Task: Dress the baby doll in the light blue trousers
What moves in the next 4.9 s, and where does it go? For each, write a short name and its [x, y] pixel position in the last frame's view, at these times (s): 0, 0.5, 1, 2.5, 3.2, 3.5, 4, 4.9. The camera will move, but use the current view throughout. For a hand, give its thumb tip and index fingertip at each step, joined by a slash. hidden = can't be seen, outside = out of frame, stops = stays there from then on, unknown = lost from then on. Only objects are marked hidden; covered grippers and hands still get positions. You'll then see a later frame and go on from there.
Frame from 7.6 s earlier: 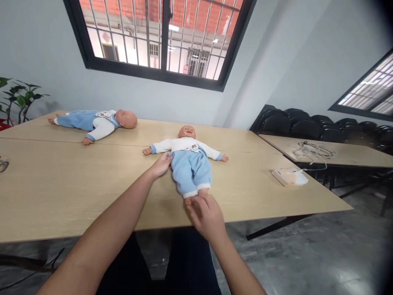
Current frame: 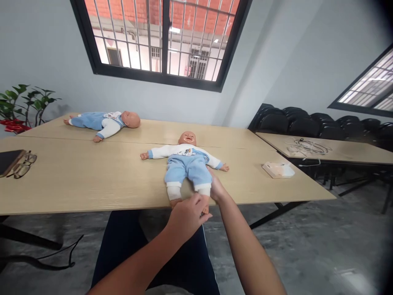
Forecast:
left hand: [208, 215]/[204, 206] [200, 203]/[199, 196] [184, 183]/[185, 180] [166, 153]/[167, 151] [166, 153]/[166, 152] [168, 154]/[168, 154] [164, 150]/[164, 148] [164, 150]/[165, 151]
right hand: [206, 165]/[200, 166] [202, 168]/[204, 163] [201, 167]/[202, 163] [203, 170]/[203, 166] [164, 142]/[160, 140] [159, 151]/[153, 150] [166, 139]/[155, 129] [173, 148]/[168, 152]

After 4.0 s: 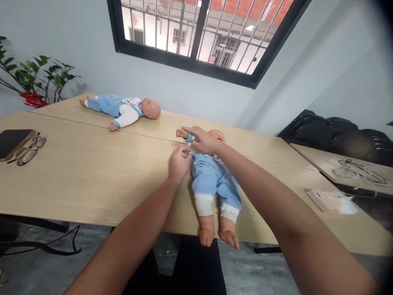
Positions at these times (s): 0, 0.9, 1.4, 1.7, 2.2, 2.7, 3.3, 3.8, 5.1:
baby doll in white top: [211, 169] [218, 175] [218, 174] [218, 174] [218, 175] [218, 174] [216, 174] [217, 174] [219, 178]
light blue trousers: [212, 180] [219, 187] [219, 186] [218, 185] [219, 188] [219, 188] [217, 187] [217, 186] [219, 189]
left hand: [189, 155]/[190, 152] [190, 156]/[192, 157] [191, 154]/[193, 156] [191, 153]/[193, 150] [192, 153]/[194, 151] [193, 154]/[193, 150] [187, 158]/[190, 155] [195, 157]/[188, 162] [193, 162]/[181, 166]
right hand: [194, 142]/[183, 128] [204, 156]/[196, 161] [197, 150]/[201, 158] [198, 145]/[202, 155] [199, 158]/[206, 158] [200, 153]/[204, 155] [194, 154]/[198, 157] [189, 152]/[197, 157] [204, 141]/[208, 138]

